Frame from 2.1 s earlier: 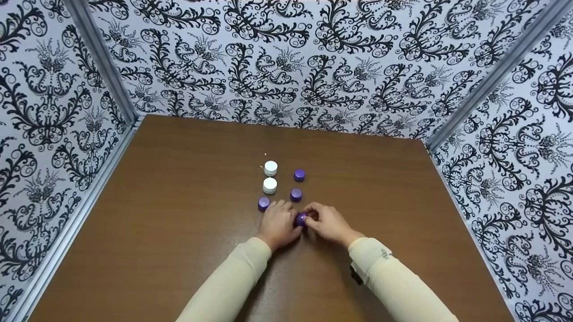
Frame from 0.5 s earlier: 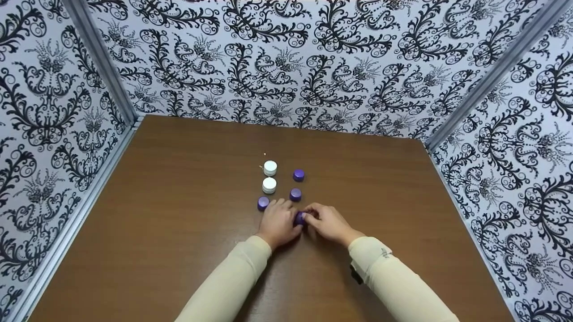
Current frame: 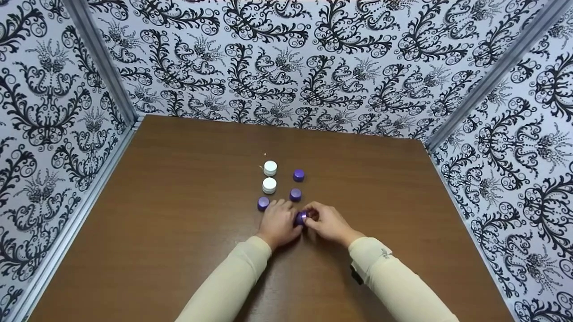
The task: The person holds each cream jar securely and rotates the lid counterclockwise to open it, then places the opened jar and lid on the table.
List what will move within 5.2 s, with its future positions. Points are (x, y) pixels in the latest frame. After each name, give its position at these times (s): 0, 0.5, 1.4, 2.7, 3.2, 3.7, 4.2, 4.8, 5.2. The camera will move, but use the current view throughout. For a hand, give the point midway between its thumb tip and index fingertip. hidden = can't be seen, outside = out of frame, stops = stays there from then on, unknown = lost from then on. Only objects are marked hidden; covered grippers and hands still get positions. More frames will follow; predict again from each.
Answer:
purple jar lid with white lining: (304, 216) (304, 218) (305, 217) (308, 216) (315, 214) (315, 213) (318, 214) stops
right hand: (306, 218) (306, 219) (305, 219) (308, 218) (314, 217) (315, 216) (318, 217) stops

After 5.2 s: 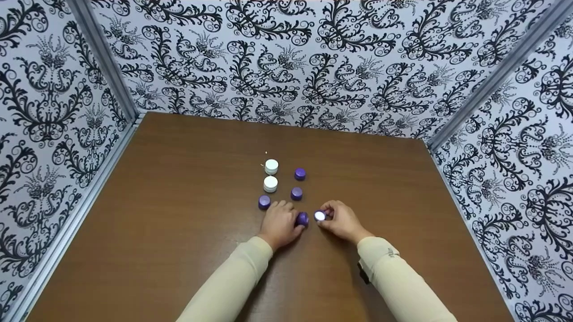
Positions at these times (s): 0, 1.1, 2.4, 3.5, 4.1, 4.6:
left hand: (301, 224) (300, 224) (299, 224) (301, 196) stops

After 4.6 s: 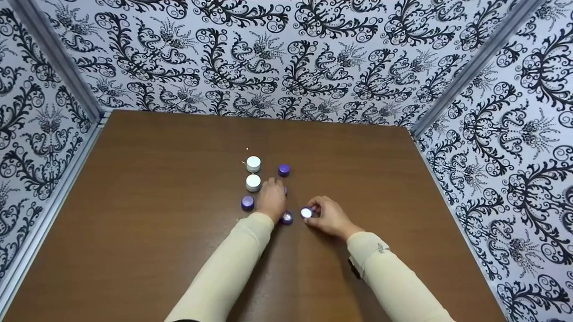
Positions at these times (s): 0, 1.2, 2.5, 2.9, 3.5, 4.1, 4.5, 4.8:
left hand: (283, 190) (282, 192) (285, 201) stops
right hand: (309, 217) (309, 218) (301, 200) (290, 201) (292, 202) (292, 201) stops

